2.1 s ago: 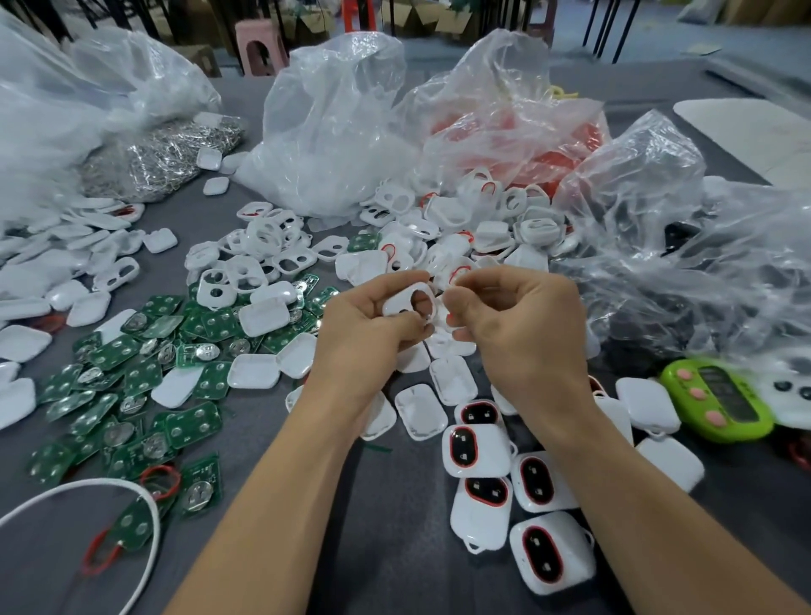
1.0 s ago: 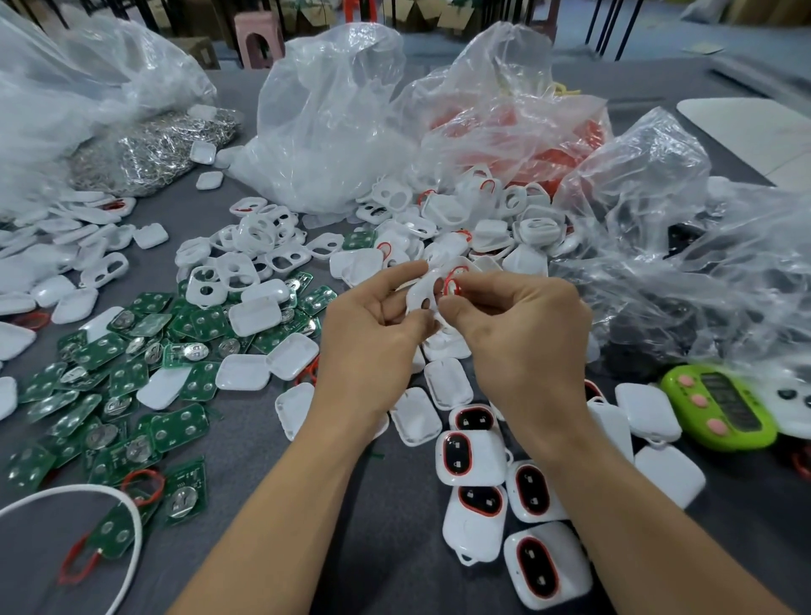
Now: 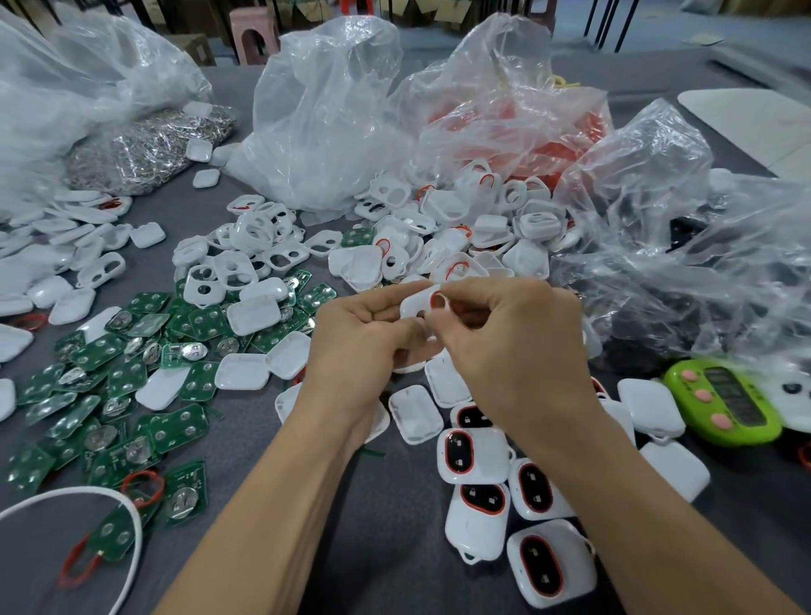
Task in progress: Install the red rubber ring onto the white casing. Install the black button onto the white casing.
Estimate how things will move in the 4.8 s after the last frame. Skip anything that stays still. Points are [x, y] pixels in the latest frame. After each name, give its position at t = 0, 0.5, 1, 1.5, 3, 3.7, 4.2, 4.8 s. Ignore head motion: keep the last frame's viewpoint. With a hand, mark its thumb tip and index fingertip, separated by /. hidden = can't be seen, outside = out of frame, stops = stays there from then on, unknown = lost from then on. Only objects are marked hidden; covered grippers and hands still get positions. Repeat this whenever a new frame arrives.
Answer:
white casing with oval opening: [423, 308] [440, 331] [431, 321] [429, 321] [325, 292] [377, 308] [389, 315] [378, 310]
red rubber ring: [438, 303] [453, 330] [448, 324] [448, 322] [323, 276] [378, 294] [389, 303] [377, 299]
clear plastic bag of black parts: [691, 252] [691, 252] [691, 252] [691, 252] [691, 252] [777, 242] [784, 239] [784, 239]
left hand: [427, 332]/[438, 289] [435, 361]/[456, 311] [443, 314]/[450, 299] [444, 331]/[460, 290] [334, 279]/[341, 278] [387, 298]/[396, 297] [398, 308]/[409, 309] [386, 301]/[397, 299]
right hand: [436, 304]/[432, 301] [451, 364]/[444, 303] [446, 335]/[439, 304] [440, 323]/[436, 304] [515, 287]/[508, 286] [665, 261]/[637, 257] [543, 311]/[532, 309] [558, 332]/[528, 317]

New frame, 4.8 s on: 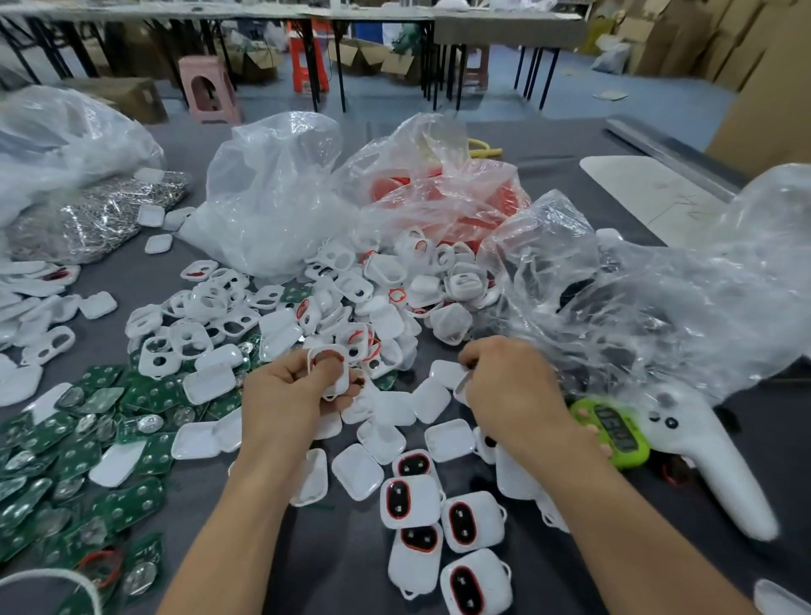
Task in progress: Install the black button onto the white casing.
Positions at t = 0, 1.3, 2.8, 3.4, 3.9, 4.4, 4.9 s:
white casing with oval opening: [328, 370] [319, 365] [396, 359] [398, 365] [396, 366] [386, 371] [311, 356]
red rubber ring: [327, 360] [318, 355] [392, 350] [395, 357] [392, 357] [383, 360] [307, 345]
left hand: [335, 361]/[344, 360] [330, 359]/[335, 359] [400, 383]/[411, 350] [404, 385]/[411, 355] [406, 393]/[413, 357] [399, 384]/[406, 362] [326, 360]/[325, 349]
right hand: [483, 378]/[460, 365] [471, 350]/[461, 331] [402, 361]/[405, 368] [407, 356]/[416, 379] [402, 366]/[411, 348] [407, 359]/[391, 353] [420, 349]/[407, 343]

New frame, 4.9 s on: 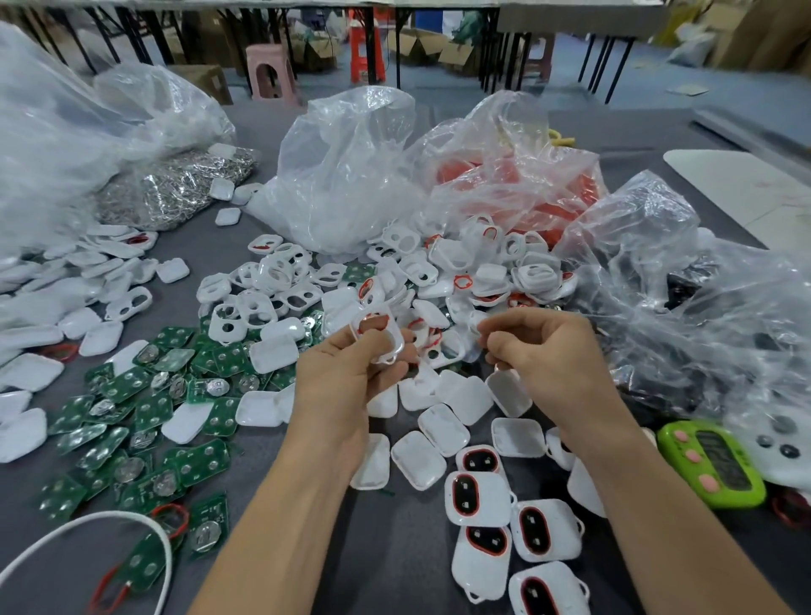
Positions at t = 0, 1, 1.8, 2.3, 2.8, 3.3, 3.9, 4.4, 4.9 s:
white casing with oval opening: [376, 336] [346, 331] [325, 318] [351, 326] [353, 324] [389, 339] [419, 347] [422, 345] [403, 325]
red rubber ring: [374, 325] [341, 319] [319, 309] [347, 316] [349, 315] [388, 329] [415, 336] [405, 329] [393, 320]
transparent lens: hidden hidden hidden hidden [467, 233] [476, 283] [472, 314] [439, 346] [491, 348]
left hand: [391, 342]/[392, 329] [352, 330]/[365, 308] [305, 304]/[338, 292] [336, 308]/[365, 305] [337, 307]/[367, 304] [376, 315]/[408, 316] [409, 329]/[434, 321] [440, 375]/[439, 304] [398, 329]/[405, 287]
right hand: [489, 340]/[478, 332] [430, 356]/[417, 361] [406, 328]/[390, 309] [463, 270]/[442, 266] [472, 250]/[476, 265] [485, 288]/[494, 298] [485, 323]/[489, 312] [455, 332]/[459, 348] [498, 336]/[499, 349]

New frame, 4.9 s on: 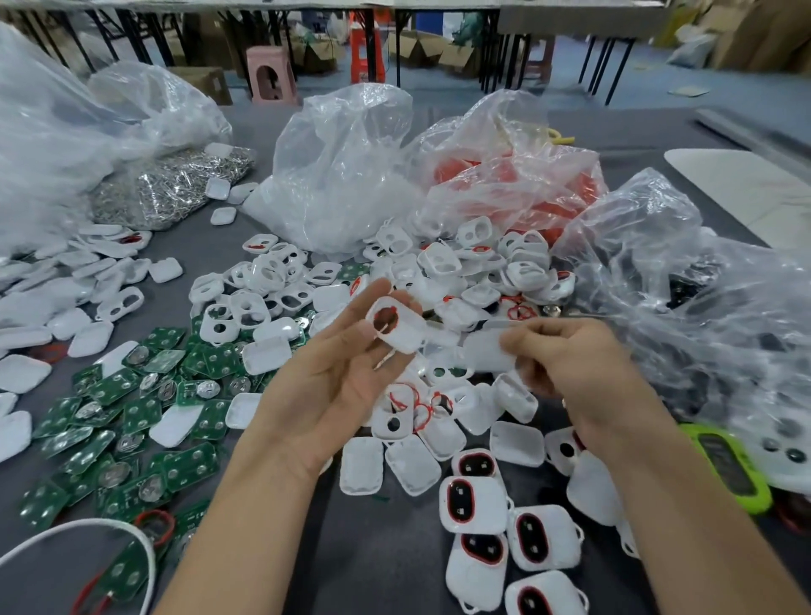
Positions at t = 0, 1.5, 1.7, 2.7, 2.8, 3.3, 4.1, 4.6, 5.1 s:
white casing with oval opening: [397, 325] [400, 335] [411, 341] [428, 350] [428, 351] [425, 349] [430, 354] [452, 370] [460, 370]
red rubber ring: [387, 320] [394, 326] [404, 332] [421, 340] [421, 340] [419, 340] [424, 345] [445, 359] [454, 360]
black oval button: hidden [503, 302] [501, 348] [485, 348] [484, 344] [535, 304] hidden hidden hidden
black oval button: hidden hidden hidden hidden hidden hidden [548, 499] [493, 378] [490, 367]
left hand: [390, 329]/[399, 286] [376, 320]/[405, 297] [392, 321]/[418, 302] [423, 331]/[441, 308] [423, 331]/[441, 308] [418, 334]/[435, 306] [412, 337]/[437, 315] [448, 355]/[463, 325] [446, 356]/[471, 324]
right hand: [496, 336]/[497, 349] [504, 308]/[509, 294] [502, 355]/[503, 342] [486, 355]/[461, 326] [480, 347]/[467, 335] [531, 329]/[558, 268] [559, 505]/[533, 487] [499, 376]/[503, 371] [498, 369]/[503, 358]

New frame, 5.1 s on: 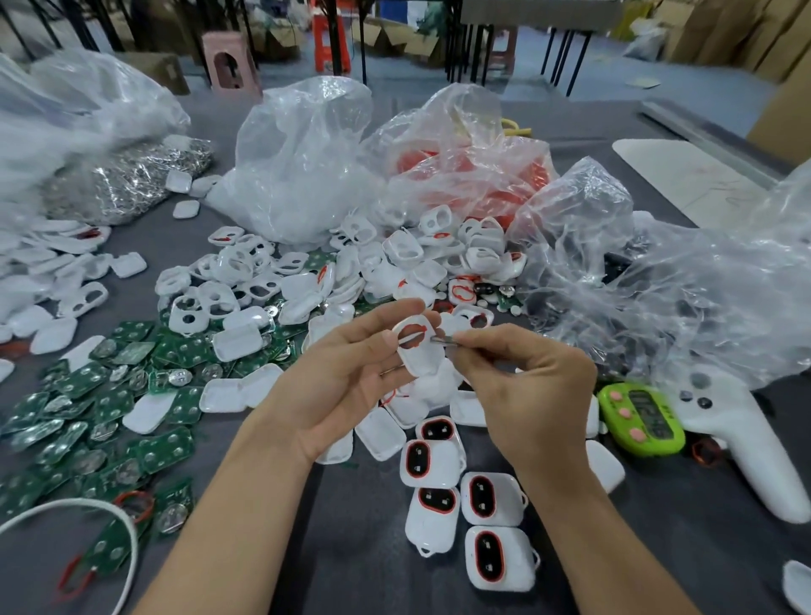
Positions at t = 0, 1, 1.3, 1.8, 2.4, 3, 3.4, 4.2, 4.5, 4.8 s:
white casing with oval opening: [417, 345] [422, 343] [421, 344] [422, 346] [420, 337] [428, 343] [426, 340] [427, 342] [431, 349] [437, 357]
black oval button: [444, 340] [486, 349] [498, 357] [478, 347] [417, 338] [426, 339] [425, 337] [426, 337] [427, 344] [433, 352]
left hand: [404, 332]/[427, 303] [405, 333]/[428, 303] [404, 336]/[428, 306] [416, 338]/[431, 307] [419, 350]/[431, 314] [419, 345]/[433, 311] [420, 346]/[432, 308] [424, 356]/[433, 311] [424, 359]/[438, 316] [435, 371]/[444, 322]
right hand: [451, 342]/[453, 331] [468, 335]/[464, 340] [458, 356]/[460, 349] [460, 337]/[458, 343] [429, 318]/[427, 329] [441, 311]/[443, 321] [422, 347]/[429, 318] [431, 346]/[435, 343] [419, 349]/[431, 335] [426, 355]/[437, 357]

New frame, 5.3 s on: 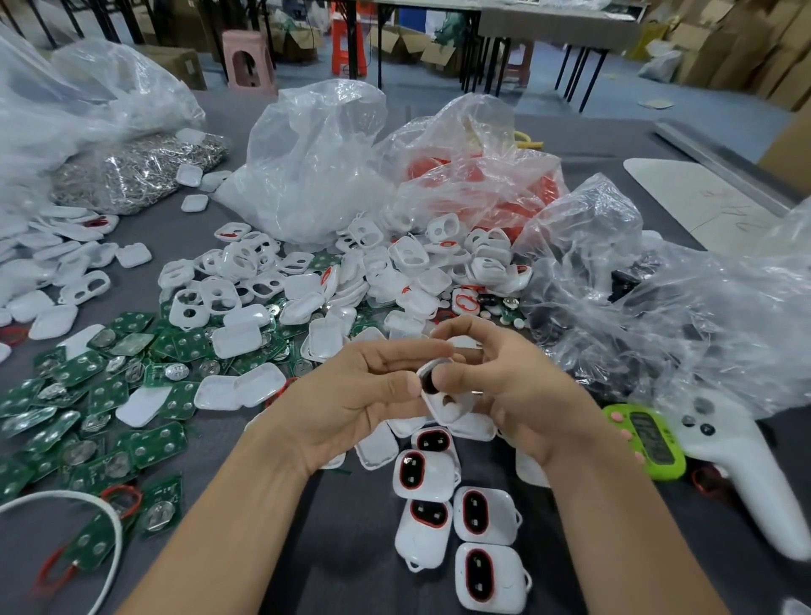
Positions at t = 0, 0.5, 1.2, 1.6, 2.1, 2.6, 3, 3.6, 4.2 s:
white casing with oval opening: [442, 388] [446, 388] [440, 367] [442, 370] [438, 359] [442, 369] [442, 364] [438, 350] [419, 337]
black oval button: [432, 379] [434, 378] [433, 359] [435, 362] [429, 352] [434, 362] [433, 355] [429, 343] [412, 328]
left hand: [439, 385]/[456, 349] [433, 374]/[460, 347] [435, 358]/[449, 325] [434, 362]/[453, 329] [429, 357]/[442, 319] [428, 368]/[448, 333] [437, 364]/[447, 325] [446, 371]/[448, 311] [422, 334]/[428, 296]
right hand: [427, 384]/[431, 342] [432, 378]/[427, 350] [443, 379]/[444, 357] [442, 371]/[444, 360] [450, 340]/[445, 347] [434, 384]/[437, 355] [431, 372]/[439, 354] [437, 359]/[435, 341] [511, 326]/[495, 325]

